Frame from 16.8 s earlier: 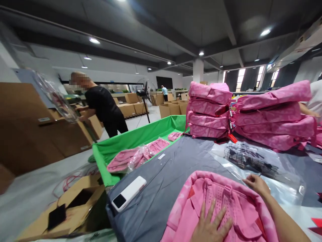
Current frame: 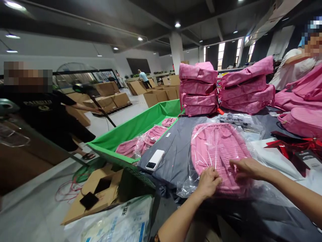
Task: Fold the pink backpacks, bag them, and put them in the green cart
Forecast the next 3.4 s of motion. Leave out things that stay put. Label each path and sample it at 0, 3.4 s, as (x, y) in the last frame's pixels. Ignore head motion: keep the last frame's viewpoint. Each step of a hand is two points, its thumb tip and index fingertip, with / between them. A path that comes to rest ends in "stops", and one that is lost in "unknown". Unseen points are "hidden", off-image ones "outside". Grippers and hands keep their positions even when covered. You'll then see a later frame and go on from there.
left hand: (220, 179)/(218, 184) (206, 177)/(205, 181)
right hand: (237, 175)/(238, 170) (256, 192)/(263, 203)

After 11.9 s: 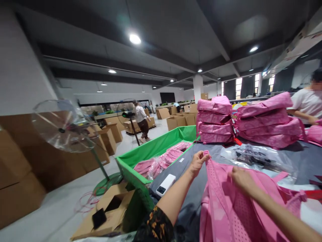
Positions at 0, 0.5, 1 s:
pink backpack: (244, 205) (248, 204) (241, 195)
left hand: (210, 154)/(209, 156) (229, 169)/(228, 163) (289, 204)/(281, 203)
right hand: (227, 176)/(227, 178) (286, 206)/(286, 201) (275, 192)/(282, 195)

